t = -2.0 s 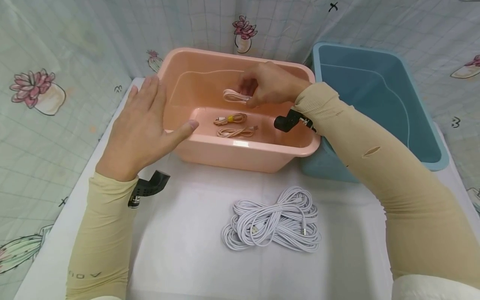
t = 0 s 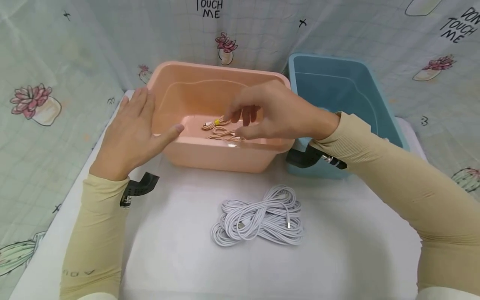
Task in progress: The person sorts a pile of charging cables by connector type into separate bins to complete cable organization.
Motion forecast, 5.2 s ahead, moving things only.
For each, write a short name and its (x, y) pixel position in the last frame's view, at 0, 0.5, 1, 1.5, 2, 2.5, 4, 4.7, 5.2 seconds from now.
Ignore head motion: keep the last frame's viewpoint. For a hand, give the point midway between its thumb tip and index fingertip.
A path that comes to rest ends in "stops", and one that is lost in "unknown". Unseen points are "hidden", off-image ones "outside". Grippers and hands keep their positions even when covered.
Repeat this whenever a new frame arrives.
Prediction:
left hand: (163, 107) (164, 107) (194, 79) (265, 48) (312, 70) (319, 84) (314, 80) unknown
right hand: (232, 128) (248, 182) (257, 201) (262, 207) stops

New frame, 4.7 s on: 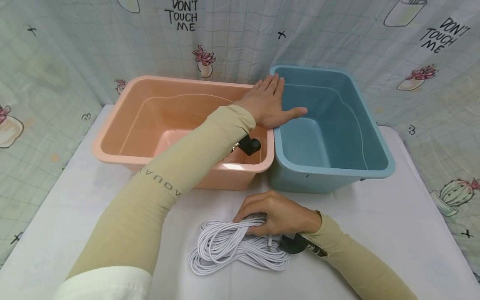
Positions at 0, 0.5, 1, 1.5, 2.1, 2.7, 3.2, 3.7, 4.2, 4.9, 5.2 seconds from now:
loosely coiled white cable: (239, 231) (238, 230) (237, 230) (245, 234) (256, 242) (269, 233) (284, 208) (303, 160) (319, 119) (325, 90) (319, 83)
right hand: (239, 230) (238, 229) (238, 230) (245, 234) (259, 242) (276, 233) (294, 210) unknown

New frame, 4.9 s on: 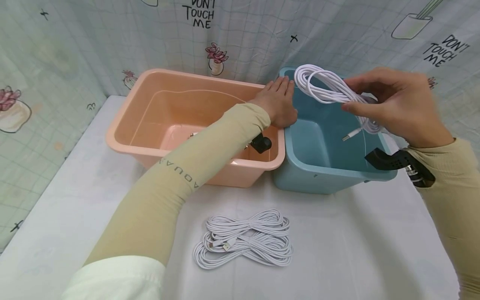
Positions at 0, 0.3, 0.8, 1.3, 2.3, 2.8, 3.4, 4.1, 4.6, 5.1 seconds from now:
loosely coiled white cable: (341, 94) (335, 87) (326, 80) (327, 78) (332, 90) (328, 96) (323, 101) (310, 134) stops
right hand: (346, 96) (339, 88) (330, 80) (330, 77) (329, 88) (325, 93) (320, 99) (323, 94) (319, 92) (314, 89)

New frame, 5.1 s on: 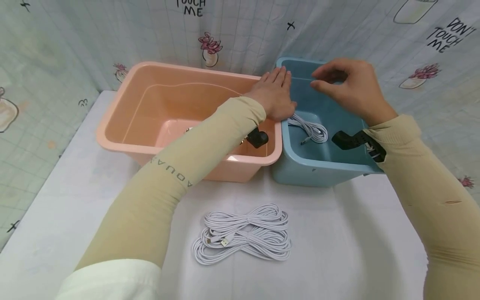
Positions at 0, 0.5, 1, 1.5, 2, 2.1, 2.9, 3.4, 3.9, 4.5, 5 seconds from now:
right hand: (313, 79) (311, 94) (293, 135) (257, 194) (234, 221) (231, 223) (228, 228) (230, 229) (234, 224) (237, 221) (237, 221)

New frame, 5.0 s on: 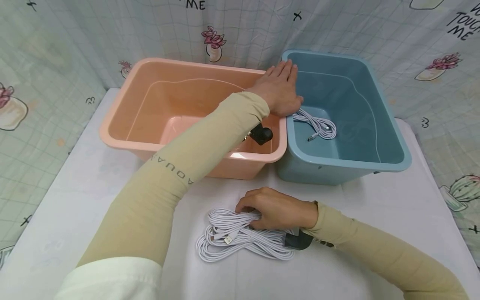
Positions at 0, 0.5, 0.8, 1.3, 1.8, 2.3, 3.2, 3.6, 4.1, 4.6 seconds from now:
thick coiled white cable: (243, 219) (244, 223) (244, 223) (244, 223) (248, 224) (263, 222) (308, 159) (325, 121) (330, 91) (334, 74)
right hand: (242, 220) (242, 223) (242, 222) (245, 220) (252, 219) (268, 214) (310, 158) (321, 122) (329, 93) (332, 74)

